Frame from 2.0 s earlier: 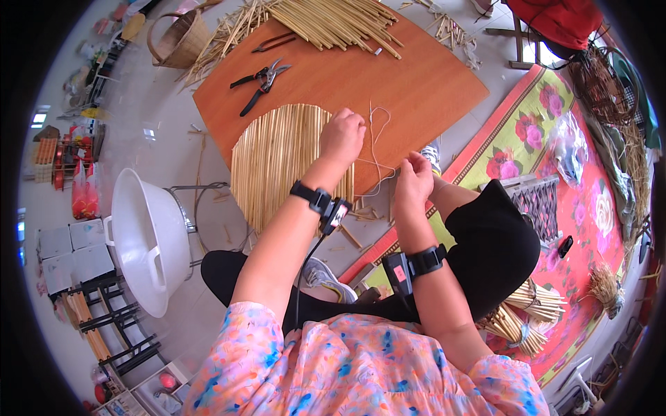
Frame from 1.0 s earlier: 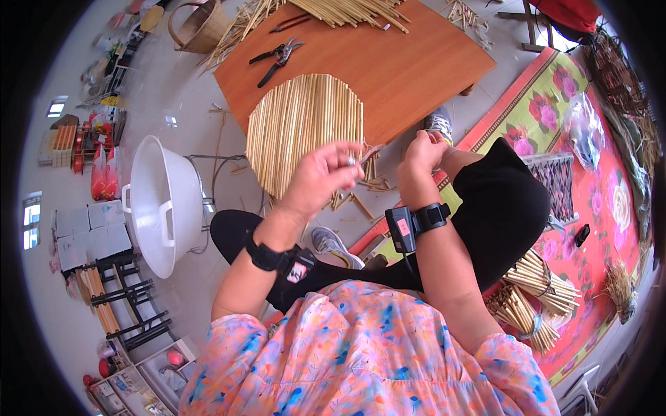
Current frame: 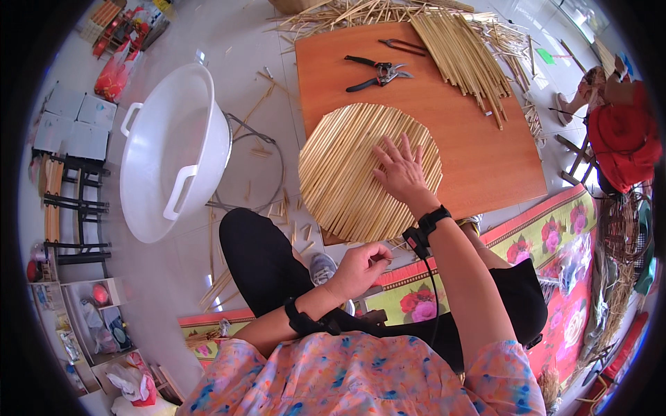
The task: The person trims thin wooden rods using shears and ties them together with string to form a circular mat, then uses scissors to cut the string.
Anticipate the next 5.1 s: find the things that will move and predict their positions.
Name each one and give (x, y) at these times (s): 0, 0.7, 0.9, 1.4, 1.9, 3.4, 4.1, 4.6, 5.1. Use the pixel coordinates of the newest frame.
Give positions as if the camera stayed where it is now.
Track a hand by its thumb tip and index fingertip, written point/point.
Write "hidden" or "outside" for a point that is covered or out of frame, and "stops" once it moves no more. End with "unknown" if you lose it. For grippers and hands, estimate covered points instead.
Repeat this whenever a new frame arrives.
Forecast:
round mat of thin wooden rods: (369, 173) (385, 168) (379, 166) (370, 169) stops
white string: (398, 250) (381, 300) (364, 305) (366, 313) (387, 313) (369, 243) (357, 251) (343, 262) (348, 256)
left hand: (387, 262)/(390, 258) (371, 301)/(376, 299) (351, 307)/(357, 305) (356, 315)/(362, 313) (380, 314)/(385, 312) (354, 256)/(356, 253) (337, 257)/(341, 256) (287, 281)/(300, 273) (312, 251)/(313, 239)
right hand: (378, 170)/(378, 146) (391, 167)/(405, 147) (385, 168)/(402, 147) (409, 168)/(435, 154) (397, 232)/(397, 235) (393, 234)/(397, 231) (377, 235)/(377, 238) (398, 228)/(396, 233) (381, 245)/(385, 247)

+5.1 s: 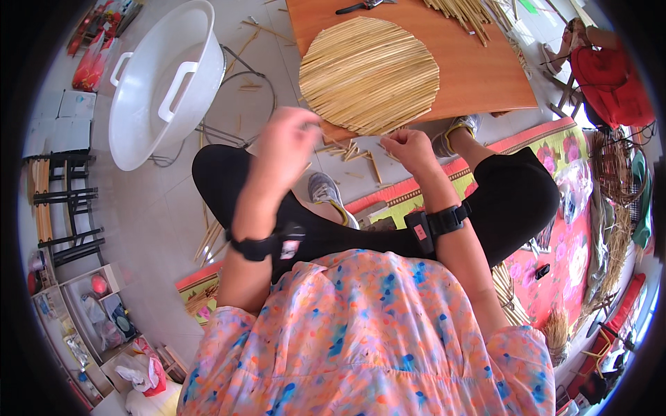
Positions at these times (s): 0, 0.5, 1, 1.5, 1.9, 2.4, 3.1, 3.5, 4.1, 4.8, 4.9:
white string: (352, 146) (387, 148) (383, 148) (389, 153) (393, 155) (377, 145) (372, 148) (374, 149) (377, 145) (390, 134) (390, 135)
left hand: (315, 130)/(316, 119) (378, 154)/(377, 154) (379, 153)/(378, 156) (388, 163)/(387, 164) (390, 170)/(390, 170) (373, 151)/(374, 153) (365, 156)/(364, 153) (370, 150)/(369, 150) (371, 145)/(371, 144) (387, 128)/(384, 129) (387, 128)/(384, 129)
right hand: (383, 141)/(387, 146) (398, 134)/(398, 139) (386, 138)/(386, 144) (381, 136)/(381, 140) (381, 134)/(382, 138) (382, 132)/(383, 138) (380, 138)/(381, 141) stops

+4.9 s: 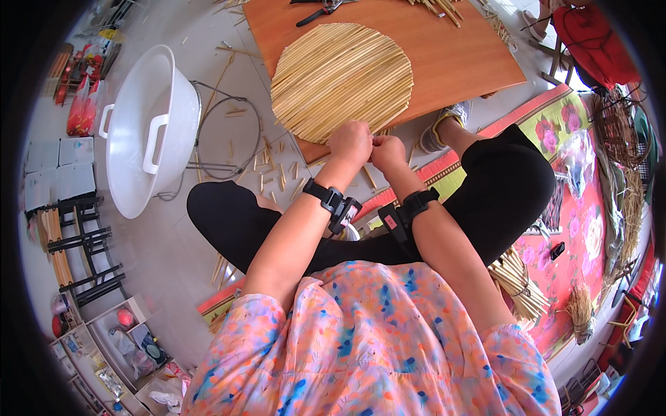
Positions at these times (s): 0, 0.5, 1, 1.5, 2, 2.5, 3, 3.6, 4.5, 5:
white string: (374, 140) (363, 140) (353, 143) (354, 144) (353, 138) (349, 135) (358, 138) stops
left hand: (368, 135)/(366, 136) (356, 108)/(354, 113) (342, 117)/(340, 123) (339, 138)/(340, 142) (322, 124)/(329, 128) (318, 122)/(325, 126) (324, 130)/(332, 136) (330, 135)/(335, 140) (349, 155)/(348, 150) (351, 142)/(348, 135)
right hand: (366, 144)/(366, 148) (366, 147)/(368, 147) (366, 144)/(368, 145) (366, 143)/(368, 145) (366, 143)/(367, 146) (366, 144)/(367, 144) (377, 135)/(378, 134) (383, 138)/(382, 141) (383, 140)/(382, 146) (368, 139)/(372, 142)

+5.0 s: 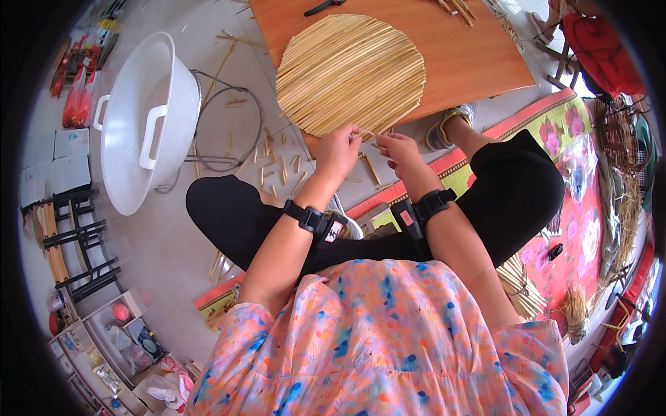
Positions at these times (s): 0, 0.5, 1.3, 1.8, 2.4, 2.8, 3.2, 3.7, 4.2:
white string: (369, 136) (372, 137) (370, 137) (371, 137) (357, 131) (359, 137) (373, 136) (357, 131) (356, 131)
left hand: (359, 138)/(357, 130) (368, 131)/(369, 125) (367, 129)/(368, 125) (369, 134)/(367, 133) (345, 126)/(343, 127) (347, 133)/(345, 127) (366, 137)/(366, 133) (344, 124)/(342, 126) (341, 126)/(341, 126)

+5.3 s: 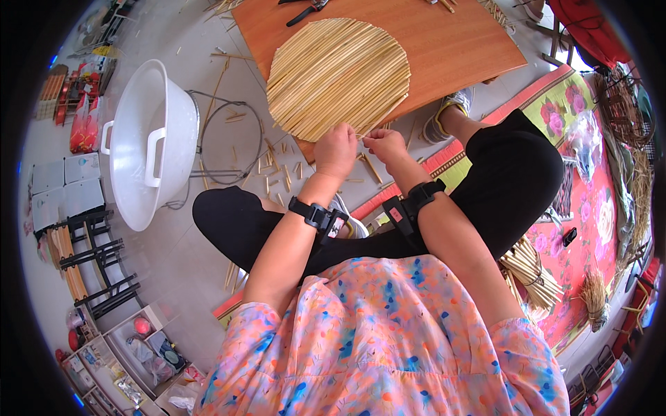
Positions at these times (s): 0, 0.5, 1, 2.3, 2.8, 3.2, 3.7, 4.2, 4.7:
white string: (360, 136) (353, 148) (352, 158) (370, 150) (372, 154) (377, 168) (385, 156) (382, 157) (372, 160)
left hand: (353, 132)/(350, 134) (332, 156)/(339, 155) (339, 182)/(333, 173) (376, 163)/(379, 172) (367, 163)/(374, 168) (365, 155)/(372, 159) (362, 148)/(369, 152) (363, 148)/(370, 151) (359, 161)/(358, 162)
right hand: (362, 140)/(364, 141) (363, 139)/(365, 141) (366, 138)/(368, 138) (369, 140)/(370, 140) (375, 141)/(378, 143) (377, 174)/(387, 178) (395, 160)/(398, 163) (385, 168)/(390, 172) (390, 168)/(394, 174)

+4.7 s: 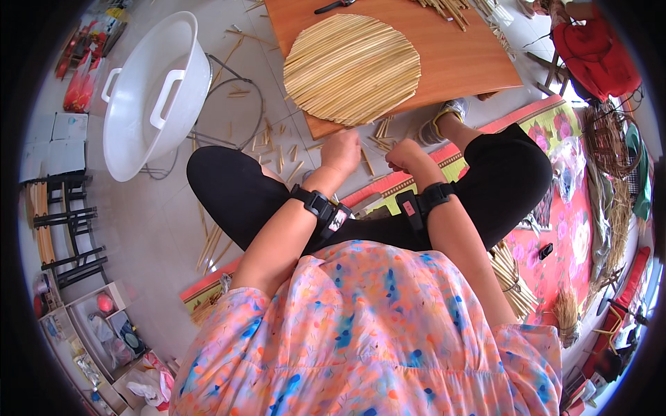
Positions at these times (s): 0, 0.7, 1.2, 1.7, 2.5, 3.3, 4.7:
white string: (373, 148) (378, 145) (376, 139) (381, 141) (372, 135) (369, 135) (365, 128)
left hand: (360, 147)/(359, 148) (366, 147)/(366, 145) (369, 148)/(369, 141) (370, 149)/(371, 139) (366, 133)/(367, 130) (357, 127)/(361, 129) (359, 125)/(364, 129)
right hand: (387, 158)/(391, 165) (391, 149)/(392, 157) (394, 139)/(395, 148) (399, 135)/(397, 141) (396, 143)/(403, 144) (392, 137)/(395, 135) (374, 134)/(371, 131)

